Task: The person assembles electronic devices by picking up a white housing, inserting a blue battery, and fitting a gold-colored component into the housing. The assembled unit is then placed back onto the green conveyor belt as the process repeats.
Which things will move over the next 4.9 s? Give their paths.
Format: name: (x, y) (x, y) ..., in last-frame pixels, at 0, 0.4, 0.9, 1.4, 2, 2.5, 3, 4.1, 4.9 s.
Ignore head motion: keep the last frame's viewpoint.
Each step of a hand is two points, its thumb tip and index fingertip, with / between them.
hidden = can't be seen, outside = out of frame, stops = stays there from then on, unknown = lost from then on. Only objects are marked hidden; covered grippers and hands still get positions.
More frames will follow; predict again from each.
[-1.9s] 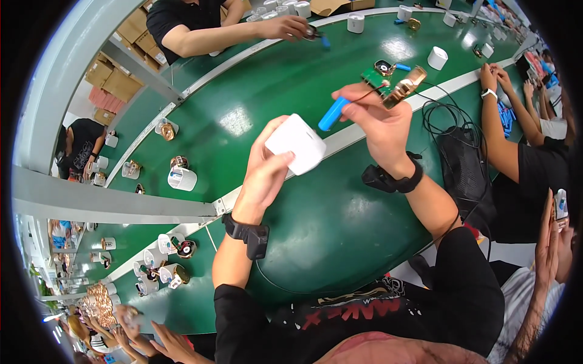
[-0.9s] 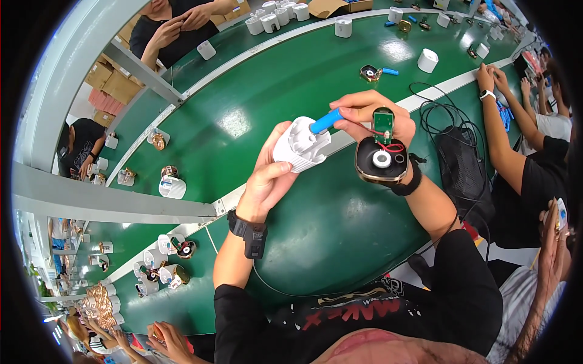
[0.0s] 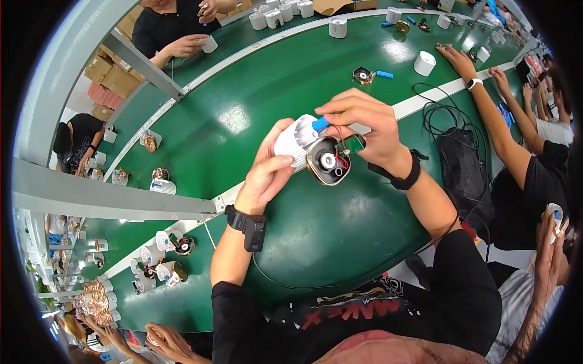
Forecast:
white plastic housing: (296, 141) (299, 145) (293, 145) (284, 150) (242, 130) (227, 136) (176, 175) stops
gold speaker assembly with blue battery: (331, 157) (331, 121) (320, 134) (320, 143) (242, 109) (237, 117) (236, 145) stops
white plastic housing: (424, 63) (424, 63) (424, 63) (424, 63) (424, 63) (424, 63) (424, 63) (341, 169) hidden
gold speaker assembly with blue battery: (363, 76) (363, 76) (363, 76) (363, 76) (363, 76) (377, 70) (445, 77) (570, 167) hidden
left hand: (292, 158)/(298, 121) (285, 156)/(299, 120) (273, 148)/(296, 125) (262, 159)/(291, 132) (248, 141)/(238, 118) (240, 143)/(213, 124) (228, 134)/(197, 123) (305, 159)/(299, 137) (528, 214)/(540, 218)
right hand: (329, 128)/(333, 120) (332, 126)/(323, 120) (328, 128)/(315, 127) (317, 143)/(308, 146) (357, 94)/(350, 76) (373, 79)/(365, 77) (410, 64)/(410, 56) (524, 86)/(509, 84) (517, 134)/(518, 141)

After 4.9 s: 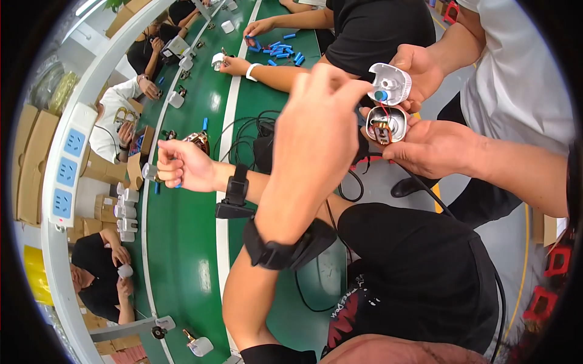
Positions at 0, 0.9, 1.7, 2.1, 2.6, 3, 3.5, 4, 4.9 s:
white plastic housing: hidden hidden (238, 282) (227, 276) (213, 271) (213, 274) (200, 288) (193, 300) (188, 316)
gold speaker assembly with blue battery: (196, 143) (217, 117) (171, 187) (150, 238) (151, 295) (155, 311) (147, 334) (147, 333) (172, 323)
gold speaker assembly with blue battery: (155, 187) (155, 187) (155, 187) (155, 187) (155, 187) (155, 187) (155, 187) (155, 187) (196, 193)
left hand: (350, 113)/(366, 89) (373, 126)/(383, 101) (219, 307)/(198, 301) (243, 275)/(211, 262) (230, 264)/(209, 258) (234, 265)/(216, 262) (228, 275)/(207, 265) (226, 284)/(207, 272) (204, 309)/(188, 311)
right hand: (249, 95)/(246, 108) (396, 114)/(375, 110) (169, 155)/(166, 156) (166, 185)/(171, 199) (200, 262)/(199, 254) (205, 266)/(199, 260) (200, 268)/(198, 265) (209, 274)/(198, 273) (209, 184)/(200, 181)

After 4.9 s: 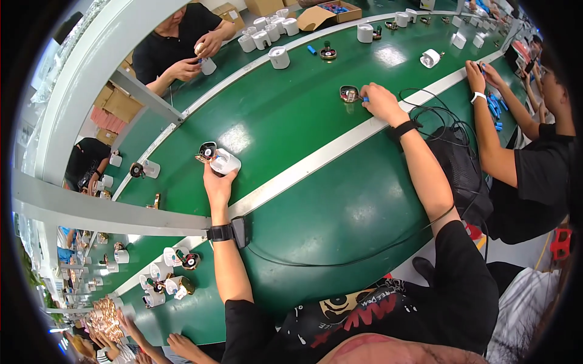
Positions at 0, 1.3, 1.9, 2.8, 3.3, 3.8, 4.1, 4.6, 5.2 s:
white plastic housing: (430, 58) (430, 58) (430, 58) (415, 65) (314, 152) (309, 154) (315, 153) stops
gold speaker assembly with blue battery: (350, 94) (362, 120) (361, 118) (432, 69) (306, 123) (347, 110) (351, 107) (354, 115) (344, 128)
left hand: (234, 169)/(218, 153) (305, 165)/(304, 164) (304, 166)/(303, 164) (307, 166)/(305, 165) (292, 144)/(296, 140) (311, 165)/(307, 143) (322, 168)/(312, 142) stops
right hand: (365, 103)/(362, 92) (336, 127)/(336, 124) (337, 124)/(337, 124) (416, 63)/(423, 62) (318, 132)/(321, 132) (330, 117)/(318, 115) (330, 127)/(324, 127) (324, 136)/(325, 127) (325, 146)/(327, 137)

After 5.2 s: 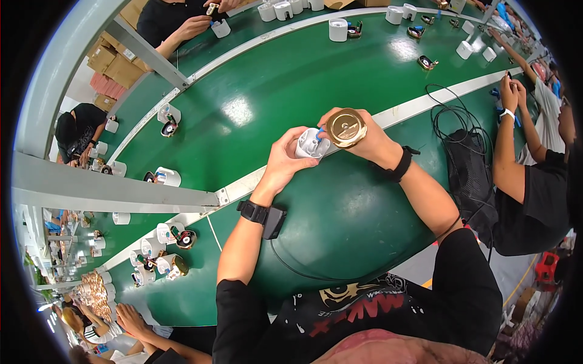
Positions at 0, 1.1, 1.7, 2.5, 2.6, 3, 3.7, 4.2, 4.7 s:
white plastic housing: (312, 145) (253, 130) (240, 132) (240, 130) (236, 131) (237, 140) stops
gold speaker assembly with blue battery: (345, 127) (276, 116) (244, 107) (245, 106) (242, 108) (237, 114) stops
gold speaker assembly: (426, 62) (426, 62) (417, 66) (458, 85) (462, 88) (480, 99) hidden hidden hidden
left hand: (320, 162)/(313, 129) (258, 134)/(241, 121) (244, 133)/(216, 128) (241, 131)/(217, 127) (241, 131)/(216, 128) (244, 138)/(210, 139) (312, 138)/(312, 133) (298, 95)/(300, 93) (311, 69)/(310, 66)
right hand: (322, 140)/(325, 129) (404, 77)/(405, 68) (414, 74)/(421, 63) (463, 82)/(467, 91) (463, 80)/(468, 90) (373, 78)/(373, 74) (340, 114)/(338, 111) (316, 142)/(312, 132) (313, 162)/(307, 150)

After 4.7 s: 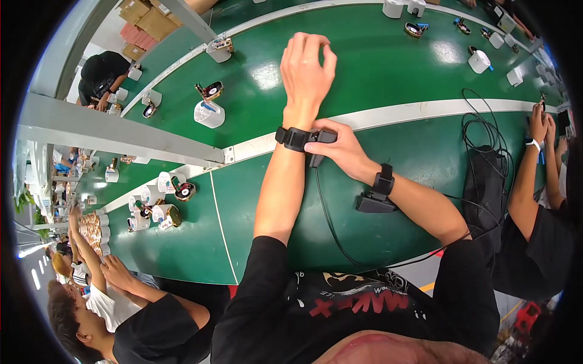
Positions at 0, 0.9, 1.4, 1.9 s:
left hand: (325, 47)/(324, 44) (347, 63)/(349, 52) (326, 66)/(328, 66) (322, 117)/(320, 114)
right hand: (308, 143)/(306, 130) (307, 147)/(308, 140) (305, 149)/(306, 142) (329, 109)/(330, 110)

